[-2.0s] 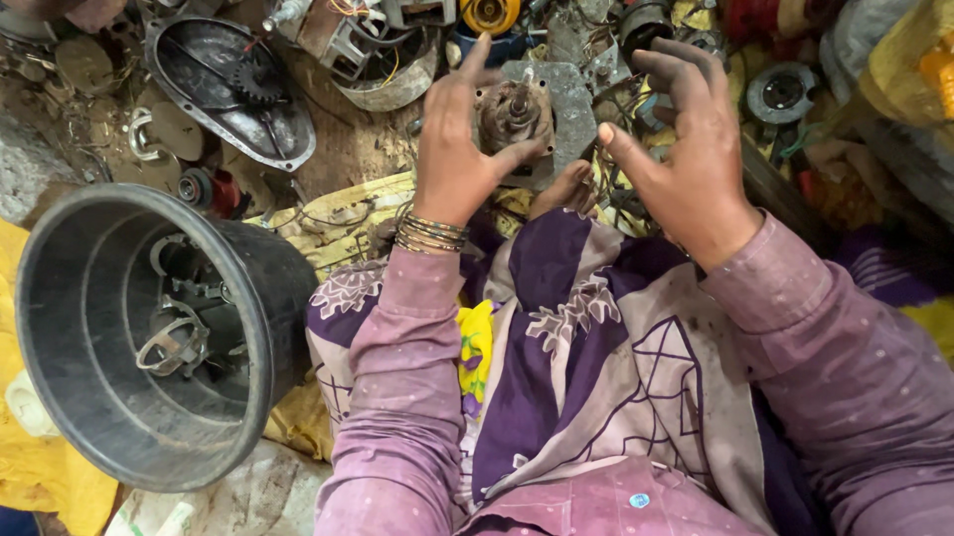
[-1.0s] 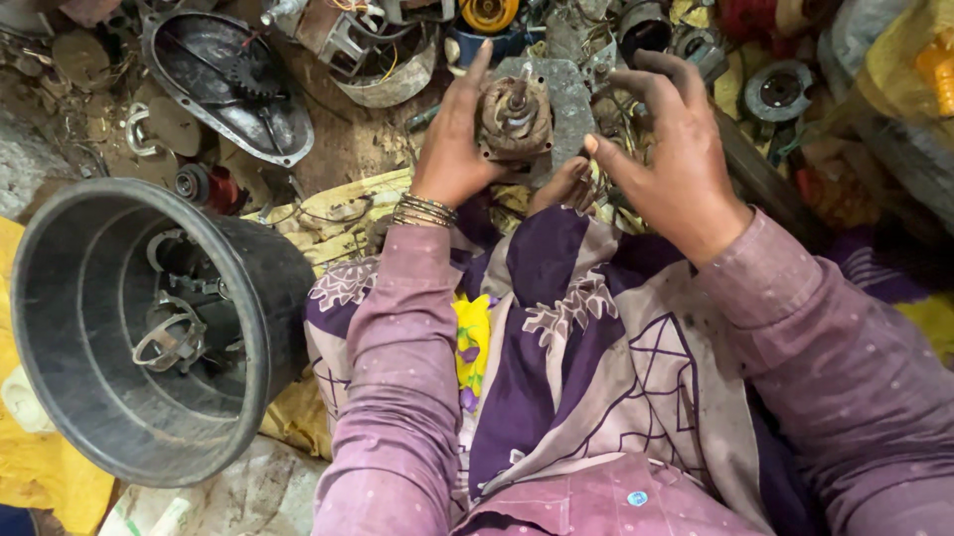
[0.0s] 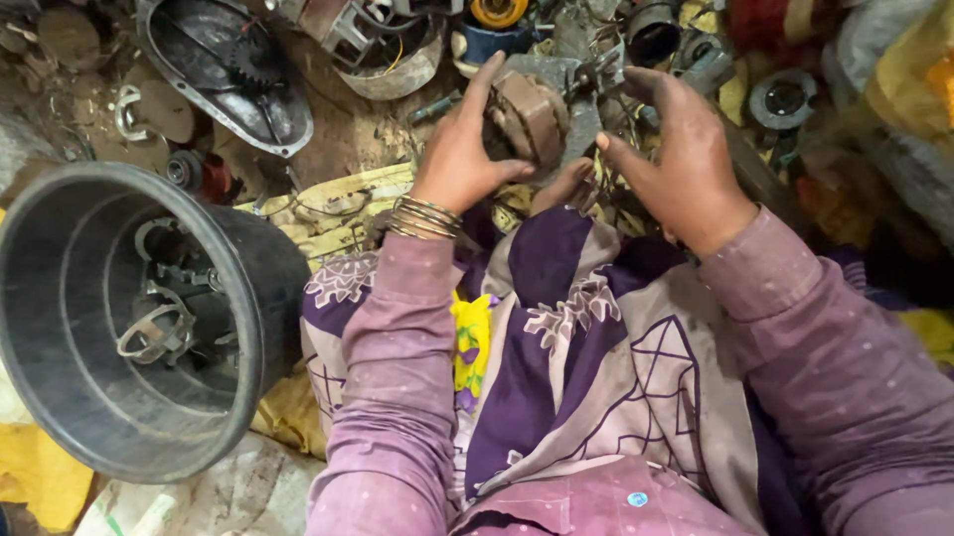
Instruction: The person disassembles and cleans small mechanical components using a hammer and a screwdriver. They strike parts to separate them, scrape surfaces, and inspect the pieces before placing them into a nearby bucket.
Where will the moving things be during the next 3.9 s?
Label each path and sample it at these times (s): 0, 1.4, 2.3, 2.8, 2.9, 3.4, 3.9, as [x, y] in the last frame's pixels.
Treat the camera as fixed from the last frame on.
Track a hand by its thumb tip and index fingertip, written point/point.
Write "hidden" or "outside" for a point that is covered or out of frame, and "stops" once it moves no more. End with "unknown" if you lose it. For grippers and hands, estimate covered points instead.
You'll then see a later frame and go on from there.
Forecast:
rusty motor stator: [526, 119] [588, 103] [560, 175] [469, 154] [423, 160] [438, 160] [424, 162]
hammer with wooden handle: [748, 161] [748, 161] [748, 161] [748, 161] [712, 101] [705, 119] [446, 347]
rotor with metal shaft: hidden [588, 118] [562, 182] [473, 148] [428, 151] [447, 153] [432, 152]
left hand: [533, 170]/[493, 52] [599, 157]/[577, 154] [589, 237]/[534, 110] [537, 197]/[422, 98] [495, 196]/[356, 103] [496, 178]/[352, 114] [494, 180]/[323, 115]
right hand: [603, 141]/[631, 72] [606, 160]/[617, 47] [570, 244]/[615, 88] [747, 93]/[800, 37] [746, 116]/[804, 64] [748, 108]/[798, 73] [583, 230]/[594, 223]

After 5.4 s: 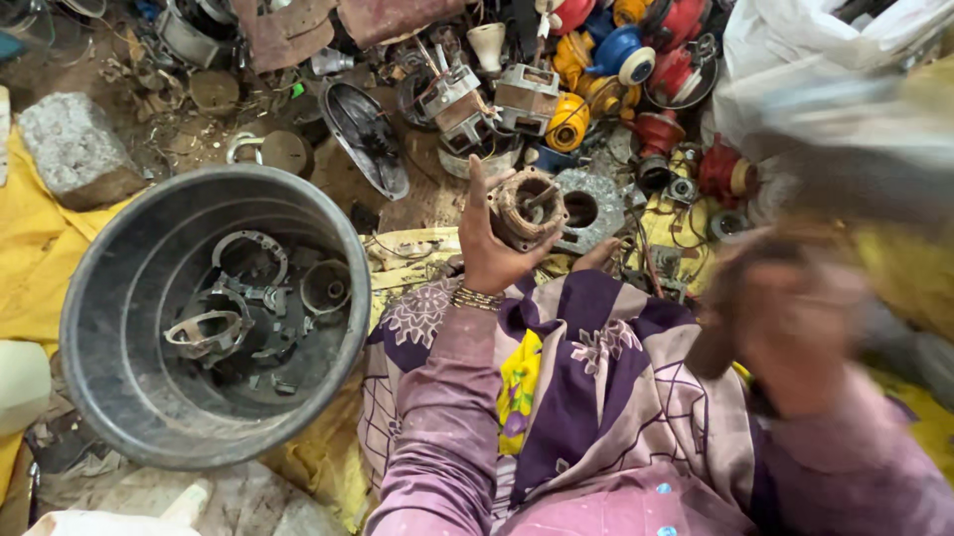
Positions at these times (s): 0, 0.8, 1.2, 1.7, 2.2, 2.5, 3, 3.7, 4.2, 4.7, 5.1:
rusty motor stator: [528, 208] [525, 205] [520, 200] [531, 204] [528, 195] [529, 203] [530, 201] [526, 201] [499, 180] [457, 169] [506, 178]
hammer with wooden handle: [783, 246] [626, 257] [633, 244] [668, 238] [760, 197] [687, 204] [641, 235] [803, 284] [734, 197] [731, 293] [717, 344]
left hand: [558, 231]/[462, 157] [562, 225]/[464, 154] [560, 222]/[451, 153] [561, 226]/[466, 153] [558, 219]/[460, 153] [565, 227]/[466, 157] [563, 220]/[461, 151] [566, 223]/[467, 154] [509, 201]/[450, 157] [417, 180]/[471, 148] [453, 177]/[514, 156]
right hand: [687, 267]/[679, 263] [627, 264]/[631, 286] [624, 242]/[619, 253] [645, 243]/[645, 247] [641, 240]/[650, 260] [677, 242]/[660, 262] [656, 246]/[644, 268] [774, 223]/[729, 242] [757, 213]/[718, 246] [747, 270]/[725, 292] [708, 276]/[699, 296]

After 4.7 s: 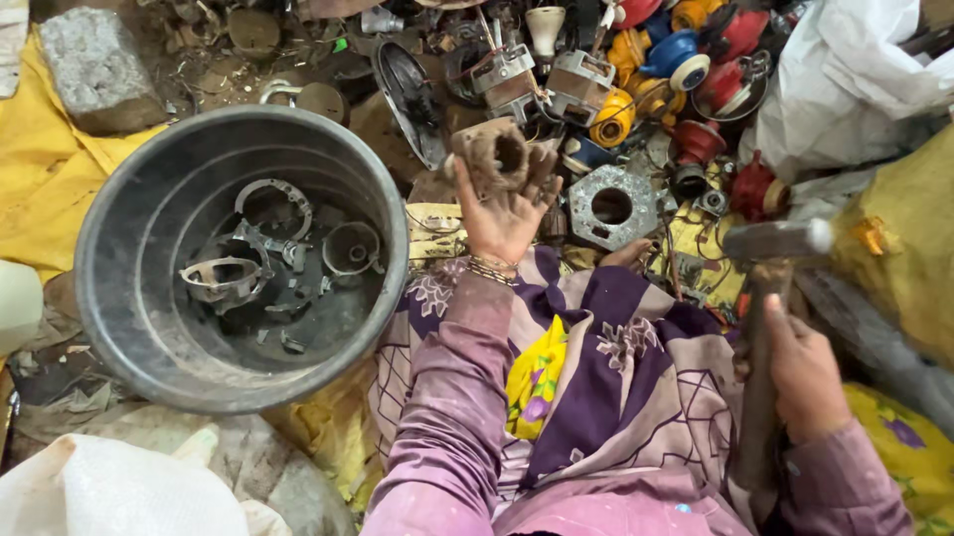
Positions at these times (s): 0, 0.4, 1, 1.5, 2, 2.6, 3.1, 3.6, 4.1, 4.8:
rusty motor stator: [495, 158] [545, 174] [492, 185] [454, 160] [425, 159] [435, 163] [493, 169] [599, 263] [634, 271] [636, 272]
hammer with wooden handle: [766, 320] [729, 370] [689, 302] hidden hidden [701, 247] stops
rotor with metal shaft: hidden hidden [543, 223] [512, 191] [527, 146] hidden hidden hidden hidden hidden
left hand: [454, 163]/[512, 139] [491, 165]/[556, 153] [428, 177]/[494, 144] [387, 168]/[454, 121] [378, 176]/[429, 126] [389, 169]/[442, 132] [432, 165]/[490, 136] [548, 215]/[613, 252] [593, 239]/[624, 284] [616, 253]/[610, 239]
right hand: [772, 300]/[744, 320] [723, 302]/[710, 321] [684, 285]/[712, 291] [537, 206]/[535, 177] [555, 176]/[546, 137] outside [692, 267]/[710, 243] [643, 290]/[646, 244] [679, 264]/[641, 256] [675, 272]/[648, 269]

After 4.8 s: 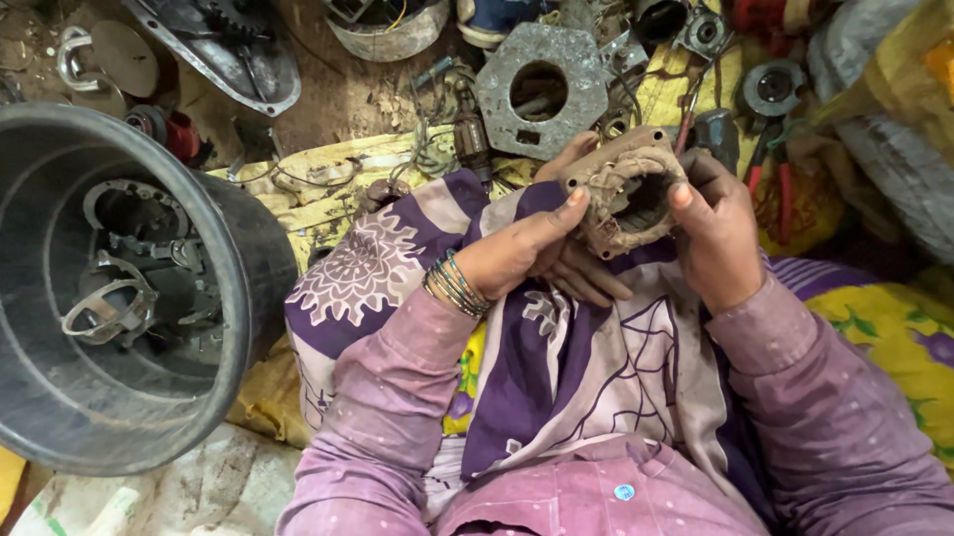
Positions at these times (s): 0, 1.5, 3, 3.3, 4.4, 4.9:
rusty motor stator: [626, 194] [596, 216] [608, 193] [432, 253] outside outside
left hand: [577, 192]/[589, 143] [610, 276]/[588, 148] [623, 252]/[592, 134] [482, 283]/[394, 214] outside outside
right hand: [682, 188]/[654, 169] [618, 206]/[646, 132] [625, 198]/[665, 124] [613, 193]/[655, 138] unknown

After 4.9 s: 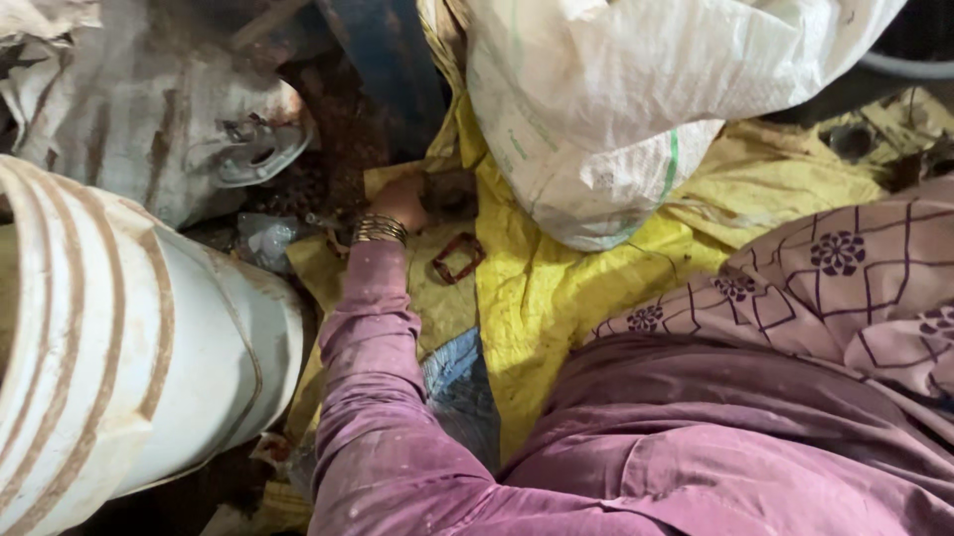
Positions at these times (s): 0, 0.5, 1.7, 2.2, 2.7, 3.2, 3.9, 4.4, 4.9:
rusty motor stator: [447, 194] [489, 193] hidden hidden hidden hidden hidden hidden hidden
left hand: [443, 216]/[426, 173] [476, 200]/[467, 180] outside outside outside outside outside unknown
right hand: [867, 362]/[900, 363] [905, 359]/outside outside outside unknown

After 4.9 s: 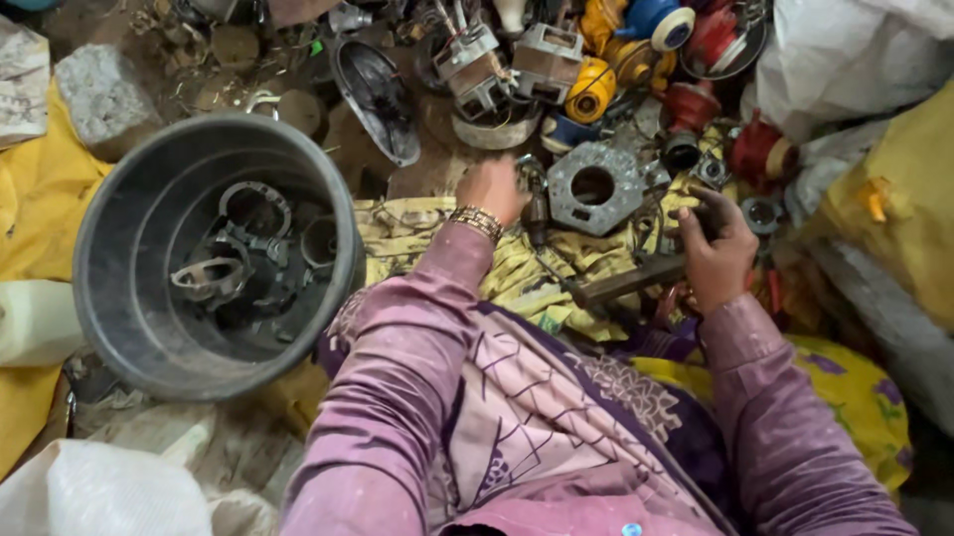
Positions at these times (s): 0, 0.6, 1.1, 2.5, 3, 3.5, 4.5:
motor with silver end brackets: [474, 71] [470, 50] [474, 57] [476, 54] [458, 77] [577, 120] [627, 170]
left hand: [535, 191]/[510, 167] [461, 63]/[434, 43] [486, 91]/[461, 62] [473, 44]/[440, 59] [430, 10]/[419, 43] [583, 64]/[557, 83] [605, 259]/[619, 196]
right hand: [684, 213]/[694, 195] [665, 224]/[666, 213] [651, 227]/[647, 221] [640, 232]/[637, 231] [637, 234]/[634, 233] [758, 189]/[746, 188] [681, 214]/[692, 187]

